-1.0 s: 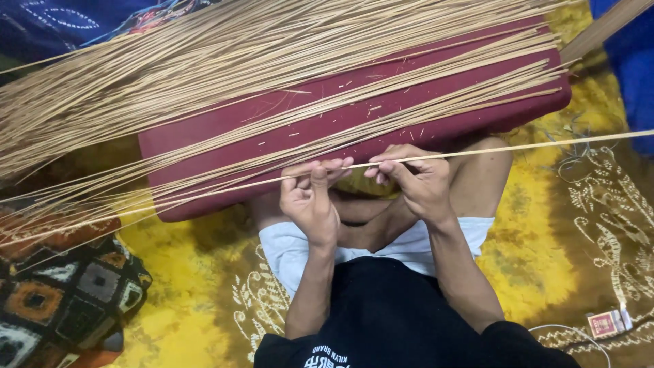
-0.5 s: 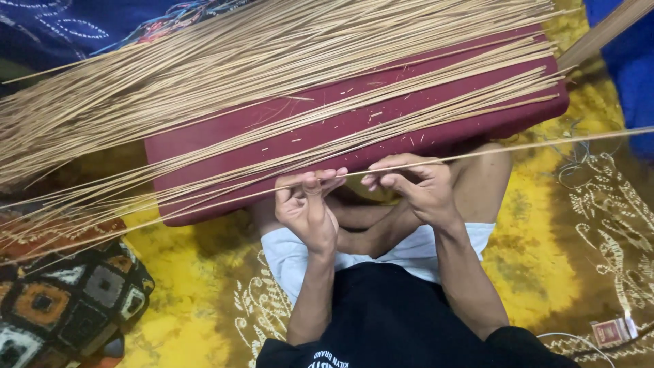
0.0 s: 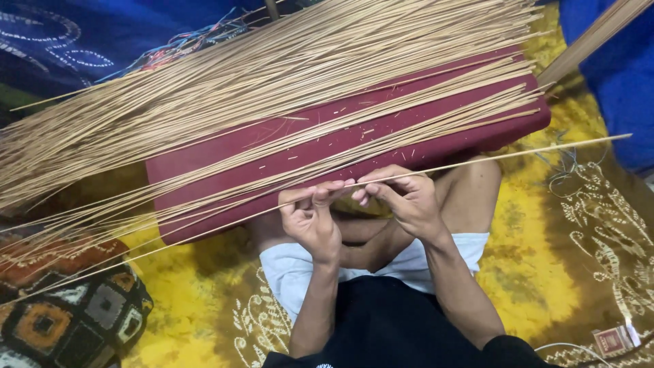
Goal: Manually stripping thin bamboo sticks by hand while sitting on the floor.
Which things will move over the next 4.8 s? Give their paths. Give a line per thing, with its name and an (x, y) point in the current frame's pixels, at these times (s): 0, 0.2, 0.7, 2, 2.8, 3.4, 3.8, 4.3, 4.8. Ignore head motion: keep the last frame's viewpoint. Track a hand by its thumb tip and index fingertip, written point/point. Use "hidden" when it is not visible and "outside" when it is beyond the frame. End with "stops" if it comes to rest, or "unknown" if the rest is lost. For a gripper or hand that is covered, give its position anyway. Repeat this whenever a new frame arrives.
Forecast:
thin bamboo stick: (319, 191) (318, 192) (327, 194) (279, 204) (280, 199) (312, 194) (325, 190) (324, 188) (325, 181)
left hand: (318, 186)/(313, 191) (320, 184)/(314, 192) (319, 189)/(312, 195) (320, 188)/(314, 187) (310, 187)/(315, 184) (324, 187)/(328, 182) (325, 185)/(331, 181) (301, 189)/(308, 186) (300, 184)/(306, 182)
right hand: (366, 185)/(358, 183) (371, 183)/(361, 181) (381, 181)/(370, 193) (402, 168)/(386, 178) (405, 165)/(390, 170) (383, 176)/(381, 174) (373, 181)/(372, 182) (414, 166)/(381, 171) (385, 166)/(380, 160)

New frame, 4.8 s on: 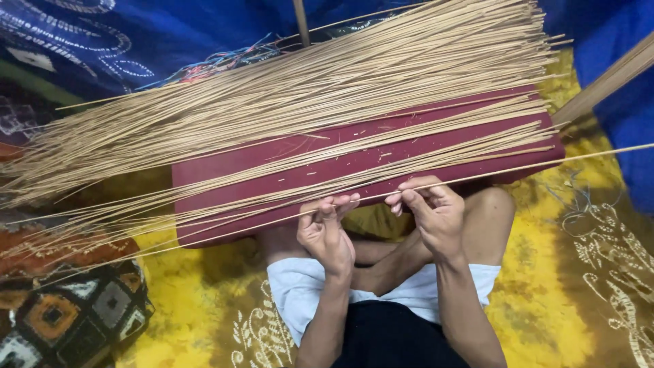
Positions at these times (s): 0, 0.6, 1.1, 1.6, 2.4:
thin bamboo stick: (347, 201) (343, 202) (332, 207) (336, 207) (344, 196)
left hand: (324, 202)/(329, 201) (344, 196)/(344, 196) (381, 199)/(370, 185) (362, 195)/(358, 199) (349, 191)/(346, 195)
right hand: (407, 191)/(402, 186) (380, 199)/(384, 193) (409, 179)/(401, 184) (394, 186)/(390, 193) (399, 188)/(395, 189)

